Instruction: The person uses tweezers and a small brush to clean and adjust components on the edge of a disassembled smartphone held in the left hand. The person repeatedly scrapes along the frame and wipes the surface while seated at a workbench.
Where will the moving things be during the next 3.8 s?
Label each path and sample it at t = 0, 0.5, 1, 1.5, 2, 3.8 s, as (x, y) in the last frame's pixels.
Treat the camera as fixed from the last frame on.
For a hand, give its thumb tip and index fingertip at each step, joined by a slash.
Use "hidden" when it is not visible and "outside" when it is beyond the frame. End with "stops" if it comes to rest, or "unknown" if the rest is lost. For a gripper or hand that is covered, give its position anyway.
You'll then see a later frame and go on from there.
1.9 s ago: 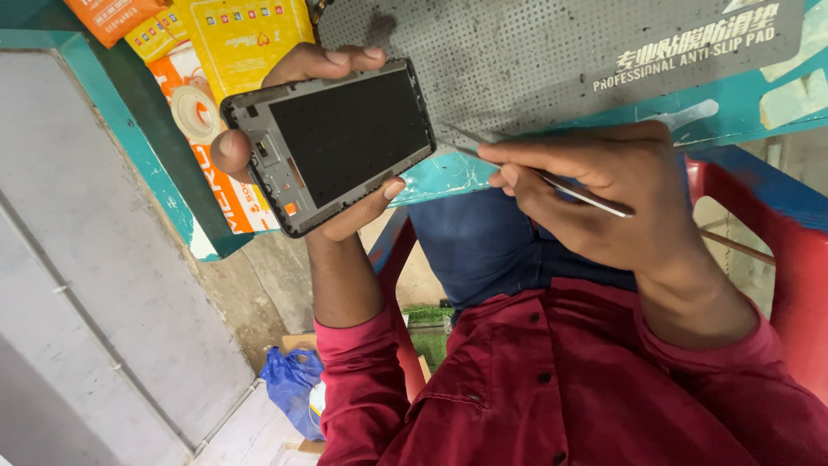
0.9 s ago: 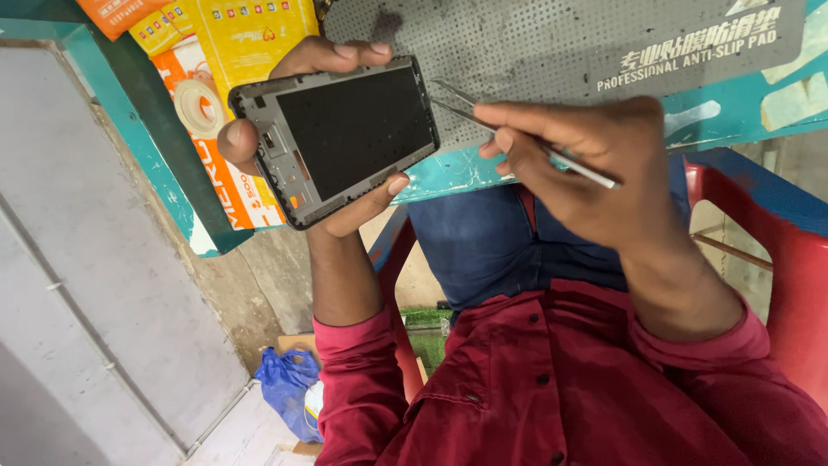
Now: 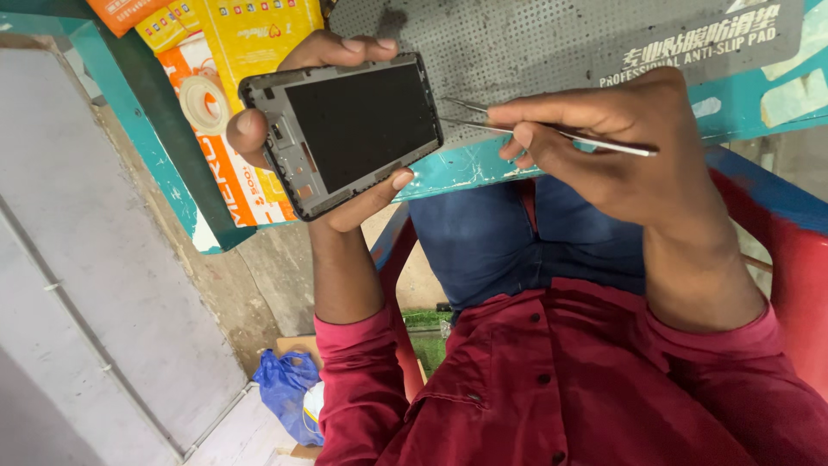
disassembled black smartphone: (344, 132) (336, 131) (338, 131) (336, 134) (336, 135) (184, 152)
metal tweezers: (547, 131) (533, 123) (534, 133) (519, 130) (516, 121) (323, 156)
left hand: (424, 170)/(252, 124) (420, 167)/(244, 125) (423, 167)/(245, 126) (417, 169)/(249, 127) (420, 170)/(240, 139) (147, 144)/(183, 156)
right hand: (520, 130)/(502, 111) (506, 118)/(488, 95) (507, 131)/(494, 106) (498, 130)/(481, 101) (499, 117)/(484, 92) unknown

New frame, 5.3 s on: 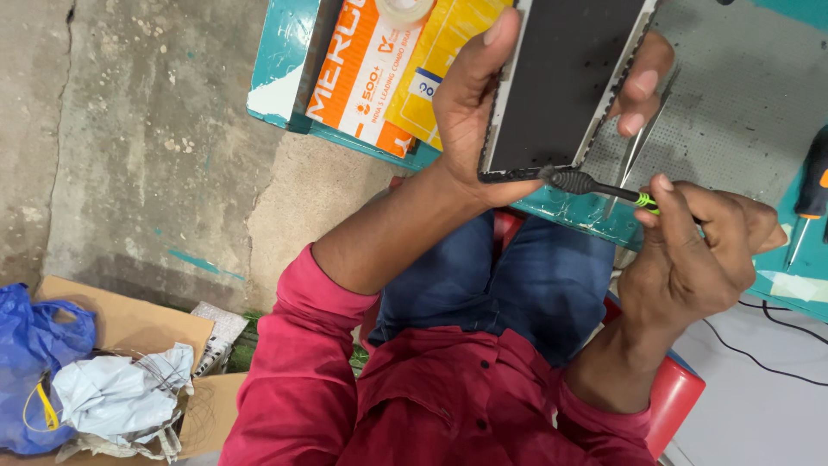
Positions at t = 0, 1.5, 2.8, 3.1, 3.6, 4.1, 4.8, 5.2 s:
disassembled black smartphone: (573, 54) (573, 75) (580, 77) (580, 78) (585, 84) (591, 92) (626, 84) (615, 88)
small green and black brush: (653, 203) (822, 128) outside stops
left hand: (495, 13)/(624, 58) (482, 62)/(632, 77) (502, 60)/(658, 38) (509, 50)/(655, 33) (509, 60)/(630, 91) (529, 86)/(629, 86) (564, 134)/(700, 31) (544, 139)/(693, 26)
right hand: (637, 195)/(647, 181) (804, 178)/(812, 155) (540, 196)/(555, 207) (536, 195)/(556, 204) (559, 201)/(579, 197) (535, 199)/(551, 202) (541, 216)/(568, 215) (523, 258)/(543, 255)

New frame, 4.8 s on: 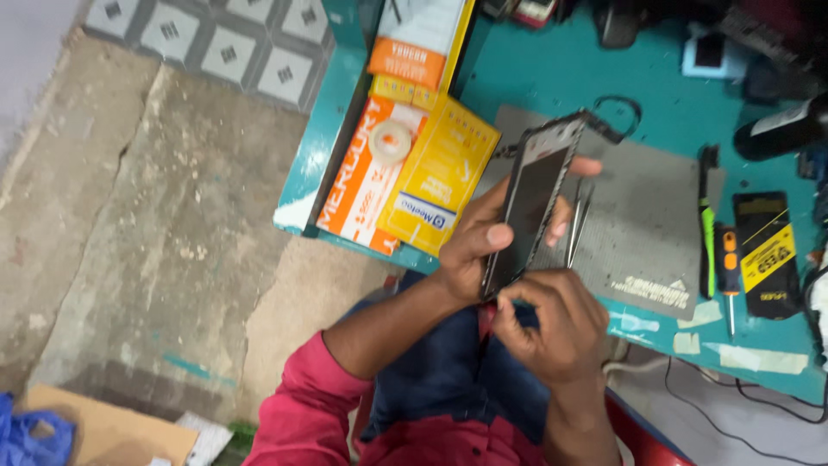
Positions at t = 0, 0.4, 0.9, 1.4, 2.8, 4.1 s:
disassembled black smartphone: (533, 201) (526, 203) (495, 199) (496, 185) (488, 190) (497, 184)
left hand: (499, 228)/(571, 174) (486, 230)/(564, 171) (454, 222)/(535, 142) (446, 204)/(529, 139) (425, 185)/(534, 173) (447, 178)/(527, 180)
right hand: (494, 292)/(513, 290) (483, 325)/(498, 321) (537, 274)/(546, 273) (501, 265)/(512, 271) (545, 259)/(566, 245) (568, 255)/(573, 249)

